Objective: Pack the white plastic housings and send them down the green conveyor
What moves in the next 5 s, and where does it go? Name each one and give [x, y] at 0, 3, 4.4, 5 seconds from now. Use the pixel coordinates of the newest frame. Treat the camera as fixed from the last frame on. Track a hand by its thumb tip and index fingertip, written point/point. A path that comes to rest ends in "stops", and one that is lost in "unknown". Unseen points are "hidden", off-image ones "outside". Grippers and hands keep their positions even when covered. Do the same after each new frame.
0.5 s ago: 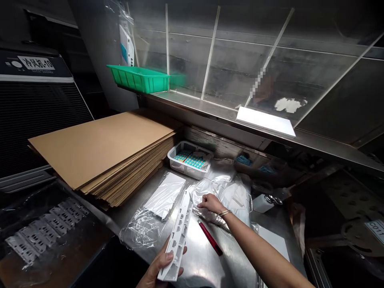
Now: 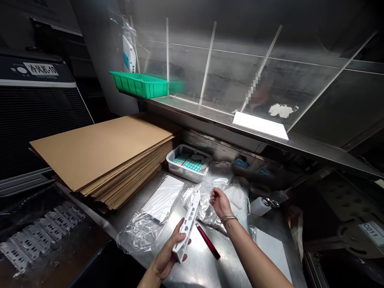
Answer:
white plastic housing: [188, 222] hidden [177, 201] [177, 201]
white plastic housing: hidden outside [231, 225] [236, 236]
clear plastic bag: [205, 202] hidden [160, 215] [160, 215]
right hand: [213, 189]/[212, 194] outside [260, 273]/[249, 242] [239, 223]/[239, 215]

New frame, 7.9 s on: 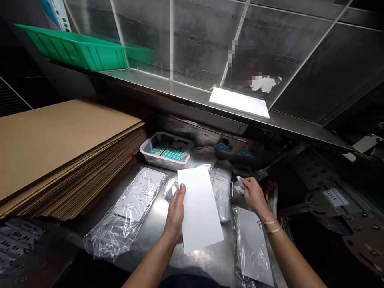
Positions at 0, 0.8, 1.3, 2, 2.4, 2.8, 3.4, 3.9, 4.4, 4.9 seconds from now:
white plastic housing: [200, 208] [195, 212] [190, 210] [189, 206] [209, 205] [206, 208] [209, 228] [199, 216] stops
small white wiping cloth: [239, 186] [197, 210] [226, 164] hidden hidden hidden hidden [218, 188] stops
left hand: [185, 185]/[191, 182] [180, 187]/[188, 184] [167, 187]/[182, 184] [168, 187]/[183, 186] [224, 256]/[202, 199] [220, 255]/[201, 202] [209, 239]/[215, 226] [181, 191]/[193, 199] [190, 200]/[196, 204] [192, 206]/[198, 217]
right hand: [244, 187]/[237, 180] [205, 215]/[192, 203] [227, 170]/[225, 168] [215, 197]/[207, 201] unknown

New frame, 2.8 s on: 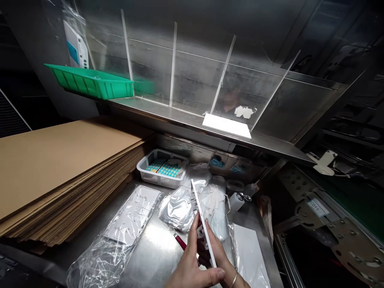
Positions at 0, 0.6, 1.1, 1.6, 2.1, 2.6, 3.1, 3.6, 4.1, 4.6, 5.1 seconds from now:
white plastic housing: [203, 223] [206, 242] [197, 232] [198, 230] [197, 229] [198, 228] [197, 228] [181, 232] [187, 223] [188, 225] [197, 230]
small white wiping cloth: hidden hidden [213, 201] [213, 201] [213, 201] [213, 201] [213, 201] [213, 201] [223, 203] [238, 198] [243, 195]
left hand: [218, 268]/[199, 217] [207, 250]/[212, 238] [179, 207]/[190, 216] [188, 215]/[194, 220] [190, 221]/[196, 234] [169, 226]/[179, 222] [186, 253]/[182, 225] [175, 249]/[167, 224] [180, 241]/[179, 220] [183, 242]/[182, 221] [189, 247]/[188, 223]
right hand: [207, 222]/[192, 230] [211, 240]/[208, 227] [213, 221]/[209, 227] [208, 227]/[202, 225] [200, 239]/[193, 232] [199, 239]/[191, 230] [196, 241]/[189, 235] [212, 208]/[215, 206] [221, 218]/[218, 206] [239, 205]/[235, 197] [244, 196]/[243, 196]

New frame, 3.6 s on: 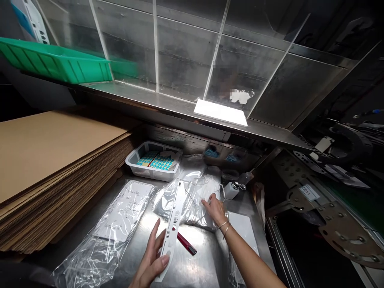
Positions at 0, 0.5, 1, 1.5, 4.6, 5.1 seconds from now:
white plastic housing: [172, 229] [179, 219] [180, 222] [189, 225] [134, 239] [158, 226]
small white wiping cloth: [203, 194] [216, 197] [231, 191] [237, 186] [209, 189] [209, 189]
clear plastic bag: [168, 196] [168, 196] [168, 196] [168, 196] [181, 196] [176, 204]
left hand: [164, 249]/[158, 220] [170, 240]/[170, 216] [174, 241]/[173, 216] [180, 246]/[180, 218] [109, 258]/[126, 243] [150, 236]/[152, 226]
right hand: [206, 199]/[210, 197] [215, 209]/[213, 197] [233, 195]/[229, 187] [238, 186]/[237, 185] [180, 209]/[180, 204] [183, 190]/[180, 197]

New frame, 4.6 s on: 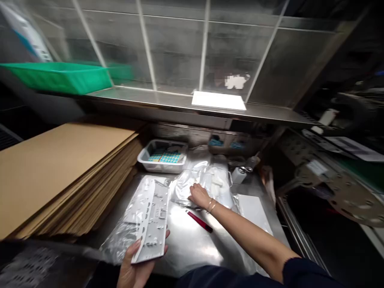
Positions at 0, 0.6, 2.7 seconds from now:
white plastic housing: [152, 221] [172, 209] [250, 212]
clear plastic bag: [189, 184] [185, 191] [255, 217]
left hand: [134, 235]/[147, 225] [166, 217]/[167, 211] [253, 211]/[237, 197]
right hand: [190, 195]/[189, 192] [190, 178]/[188, 185] outside

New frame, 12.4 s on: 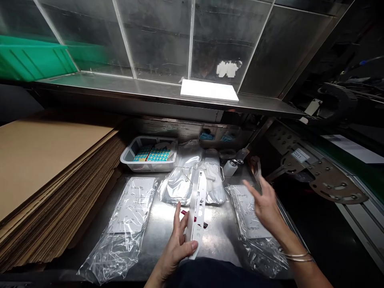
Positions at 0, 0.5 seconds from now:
right hand: [255, 203]/[243, 186] [185, 195]/[185, 196]

